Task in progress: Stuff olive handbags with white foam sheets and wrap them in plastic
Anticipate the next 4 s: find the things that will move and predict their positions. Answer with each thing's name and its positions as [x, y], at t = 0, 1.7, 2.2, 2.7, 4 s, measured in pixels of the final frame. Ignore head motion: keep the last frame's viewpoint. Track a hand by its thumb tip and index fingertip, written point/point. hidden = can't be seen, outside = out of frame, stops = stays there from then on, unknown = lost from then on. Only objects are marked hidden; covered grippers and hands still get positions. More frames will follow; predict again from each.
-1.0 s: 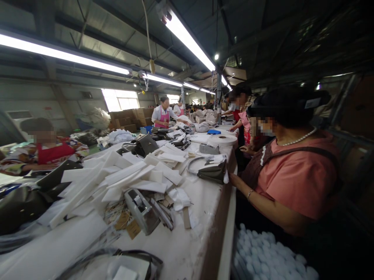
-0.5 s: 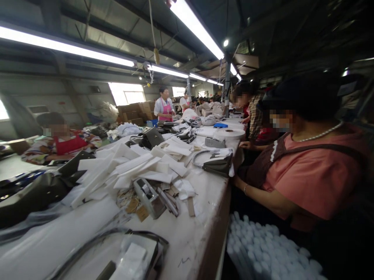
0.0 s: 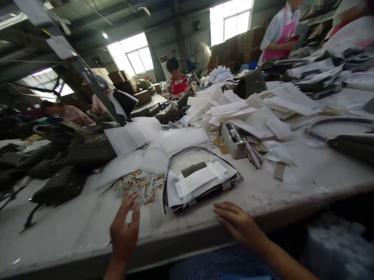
olive handbag with wrapped handle: [200, 181] hidden hidden [196, 182] [203, 204]
coiled strap wrapped in plastic: hidden hidden [245, 129] [263, 147] [184, 169]
right hand: [222, 218]/[214, 210] [250, 138]/[244, 137] [244, 131]/[247, 130] [261, 163]/[262, 153] [200, 192]/[193, 186]

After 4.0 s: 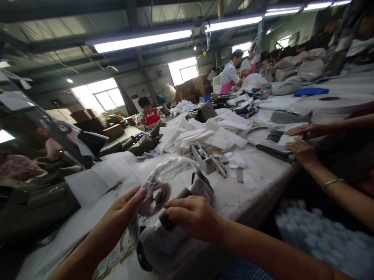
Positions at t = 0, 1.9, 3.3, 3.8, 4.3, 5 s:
olive handbag with wrapped handle: [174, 226] hidden [160, 225] [163, 231] [167, 228] [166, 233]
coiled strap wrapped in plastic: [155, 198] hidden [148, 193] [160, 180] [164, 183] [165, 185]
small cardboard strip: hidden hidden [197, 192] [168, 196] [154, 184] [148, 189]
right hand: [173, 216]/[166, 212] [221, 192]/[217, 189] [206, 193]/[207, 197] [167, 196]/[167, 197] [165, 195]/[158, 189] [170, 191]/[163, 189]

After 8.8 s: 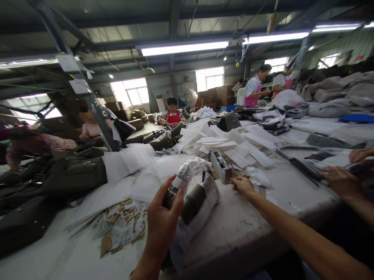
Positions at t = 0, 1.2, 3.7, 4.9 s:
olive handbag with wrapped handle: [193, 206] [201, 219] [195, 217] [195, 217]
coiled strap wrapped in plastic: [179, 182] [194, 186] [219, 181] [219, 181]
small cardboard strip: [178, 184] [192, 190] [211, 205] [211, 205]
left hand: [181, 189]/[175, 176] [193, 201]/[189, 184] [159, 160]/[158, 157] [230, 151]/[224, 159]
right hand: [227, 174]/[229, 179] [196, 196]/[191, 191] [225, 209]/[220, 204] [233, 162]/[222, 152]

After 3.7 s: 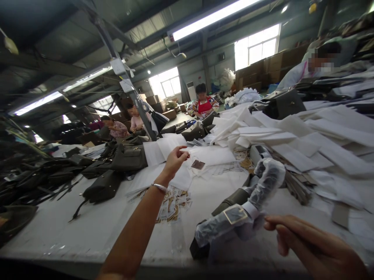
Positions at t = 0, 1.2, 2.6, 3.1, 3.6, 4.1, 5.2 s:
white hang tag with string: hidden [293, 237] outside outside [221, 255] [224, 255] [216, 250]
left hand: [190, 152]/[188, 149] [302, 156]/[284, 165] [217, 224]/[220, 219] [213, 214]/[212, 215] [203, 201]/[203, 209] [207, 203]/[208, 209] [209, 206]/[211, 209]
right hand: [275, 227]/[266, 217] [304, 172]/[278, 152] [225, 235]/[219, 242] [229, 237]/[225, 234] [235, 258]/[229, 237] [237, 257]/[235, 231] [219, 255]/[221, 259]

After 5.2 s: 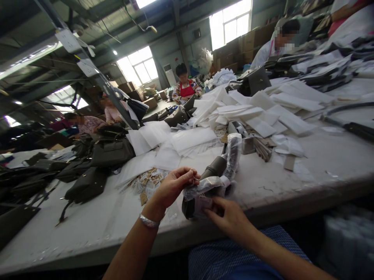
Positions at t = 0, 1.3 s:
olive handbag with wrapped handle: [210, 180] [209, 192]
left hand: [194, 172]/[197, 175] [204, 181]/[207, 173]
right hand: [206, 209]/[208, 211] [205, 175]/[200, 178]

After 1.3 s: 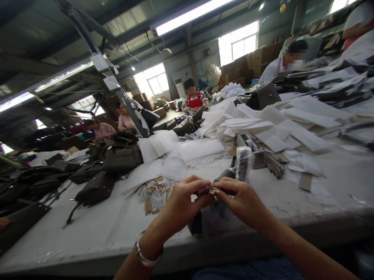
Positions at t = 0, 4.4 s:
olive handbag with wrapped handle: [217, 207] [192, 97]
right hand: [213, 188]/[208, 191] [208, 91]/[206, 91]

